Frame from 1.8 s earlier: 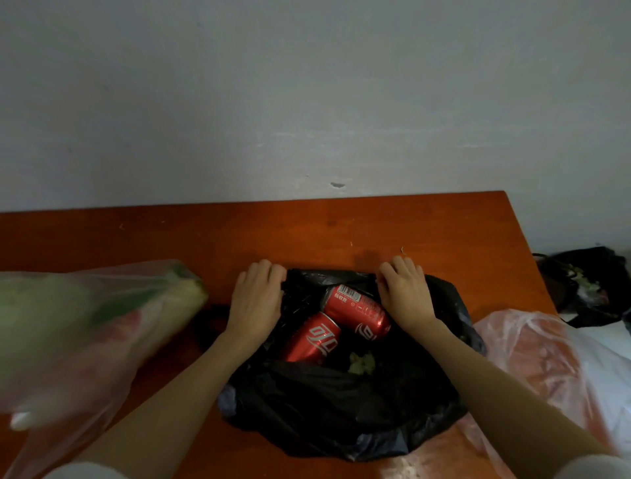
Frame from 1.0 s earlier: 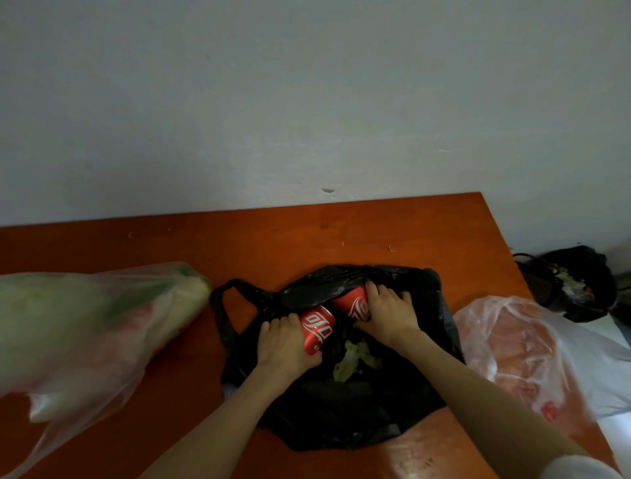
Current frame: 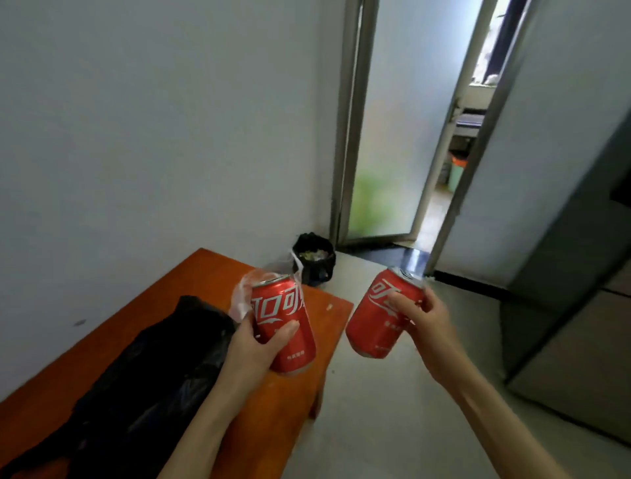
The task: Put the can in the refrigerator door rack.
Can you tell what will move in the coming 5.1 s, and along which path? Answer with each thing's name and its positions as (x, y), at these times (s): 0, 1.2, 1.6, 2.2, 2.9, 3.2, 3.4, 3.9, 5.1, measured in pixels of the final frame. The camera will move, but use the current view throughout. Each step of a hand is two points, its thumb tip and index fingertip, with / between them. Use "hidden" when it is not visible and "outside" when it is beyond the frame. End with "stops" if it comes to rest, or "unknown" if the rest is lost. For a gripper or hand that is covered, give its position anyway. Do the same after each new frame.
red Coca-Cola can: (283, 324) outside outside outside outside outside outside stops
red Coca-Cola can: (383, 313) outside outside outside outside outside outside stops
left hand: (297, 321)/(274, 294) outside outside outside outside outside outside outside (223, 381)/(186, 372)
right hand: (379, 296)/(389, 276) outside outside outside outside outside outside outside (246, 338)/(226, 312)

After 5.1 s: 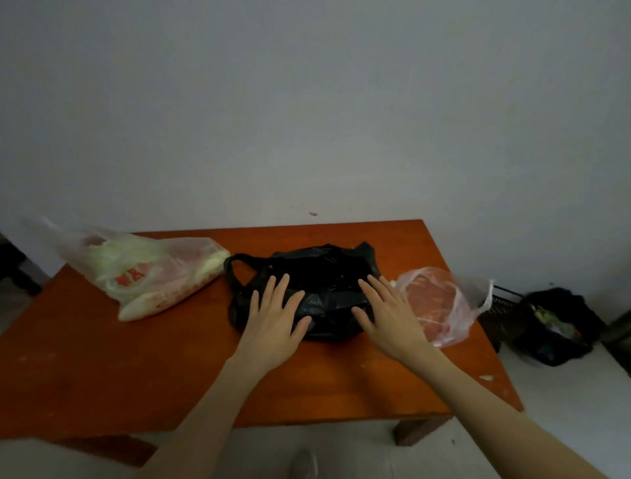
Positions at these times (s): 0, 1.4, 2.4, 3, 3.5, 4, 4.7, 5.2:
red Coca-Cola can: hidden (352, 305) (329, 275) (506, 391) hidden hidden hidden hidden
left hand: (310, 311)/(301, 283) (353, 313)/(351, 298) (333, 286)/(334, 259) (538, 449)/(562, 334) unknown
right hand: (353, 303)/(360, 272) (370, 327)/(378, 300) (348, 301)/(365, 288) (441, 386)/(522, 353) unknown

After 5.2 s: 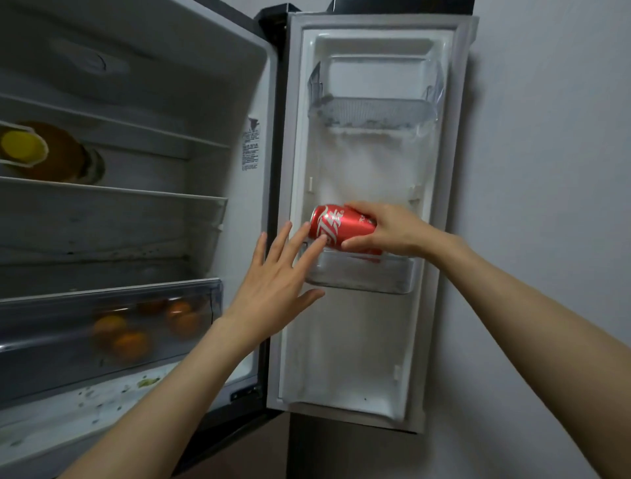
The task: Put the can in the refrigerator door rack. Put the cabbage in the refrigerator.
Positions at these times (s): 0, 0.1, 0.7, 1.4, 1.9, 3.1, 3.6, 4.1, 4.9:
red Coca-Cola can: (345, 230) (342, 248) (341, 257) (366, 269) hidden hidden hidden hidden hidden
left hand: (326, 287)/(325, 225) (320, 291)/(323, 232) (324, 286)/(320, 232) outside/(126, 399) unknown
right hand: (340, 244)/(342, 202) (338, 252)/(335, 223) (338, 235)/(337, 218) (234, 456)/(246, 361) unknown

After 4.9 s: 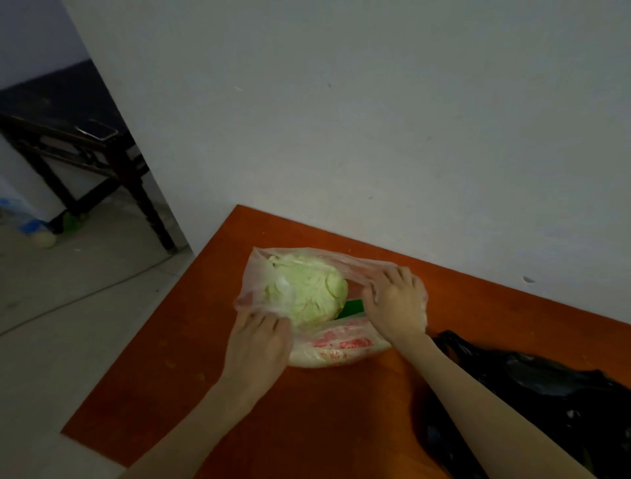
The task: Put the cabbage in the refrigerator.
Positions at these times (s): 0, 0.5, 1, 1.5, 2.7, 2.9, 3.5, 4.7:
clear plastic bag with red print and vegetables: (330, 311) (319, 309) (323, 308) (328, 330) (333, 323) (332, 317) (328, 322) (328, 322)
green cabbage: (304, 289) (304, 289) (304, 289) (304, 289) (304, 289) (304, 289) (305, 289) (361, 273)
left hand: (283, 335)/(282, 339) (272, 296)/(292, 253) (272, 242)/(278, 241) (261, 289)/(268, 288) (251, 343)/(265, 346) (253, 285)/(251, 275) (311, 271)/(278, 251) (383, 289)/(336, 219)
right hand: (368, 284)/(367, 282) (354, 304)/(345, 274) (356, 265)/(350, 237) (356, 274)/(356, 271) (340, 324)/(339, 327) (351, 284)/(350, 295) (327, 270)/(325, 278) (389, 268)/(389, 255)

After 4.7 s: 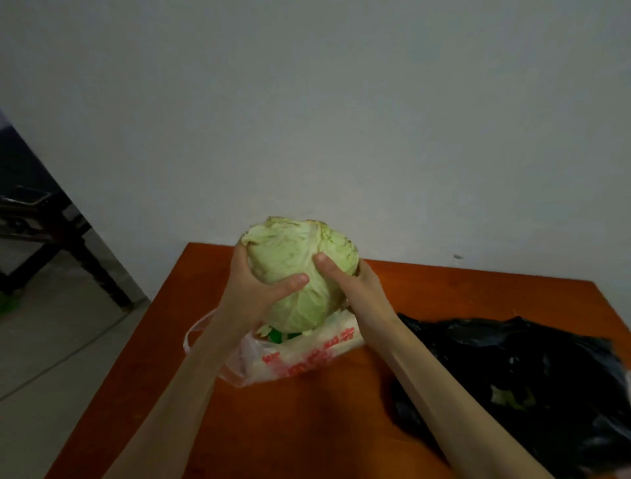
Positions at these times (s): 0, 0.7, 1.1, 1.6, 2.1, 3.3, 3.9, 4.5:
green cabbage: (299, 273) outside hidden hidden hidden hidden hidden hidden
left hand: (312, 278)/(267, 231) outside unknown

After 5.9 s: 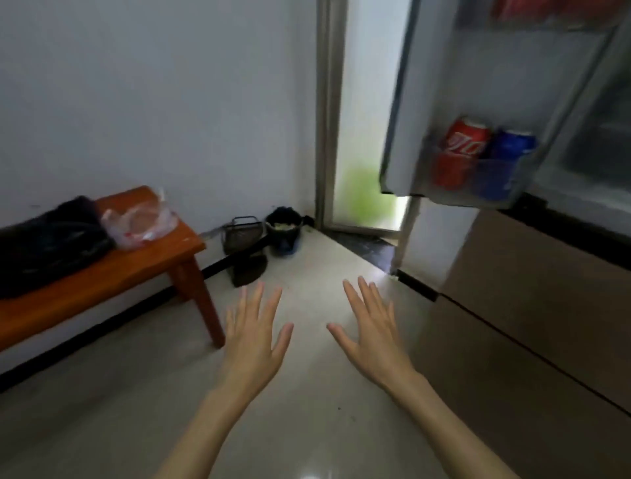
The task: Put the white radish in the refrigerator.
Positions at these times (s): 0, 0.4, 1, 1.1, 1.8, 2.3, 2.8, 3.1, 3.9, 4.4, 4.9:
left hand: (291, 320)/(278, 281) (14, 354)/outside outside outside outside outside outside outside outside outside outside
right hand: (327, 319)/(345, 274) (74, 318)/(82, 268) outside outside outside outside outside outside outside outside outside

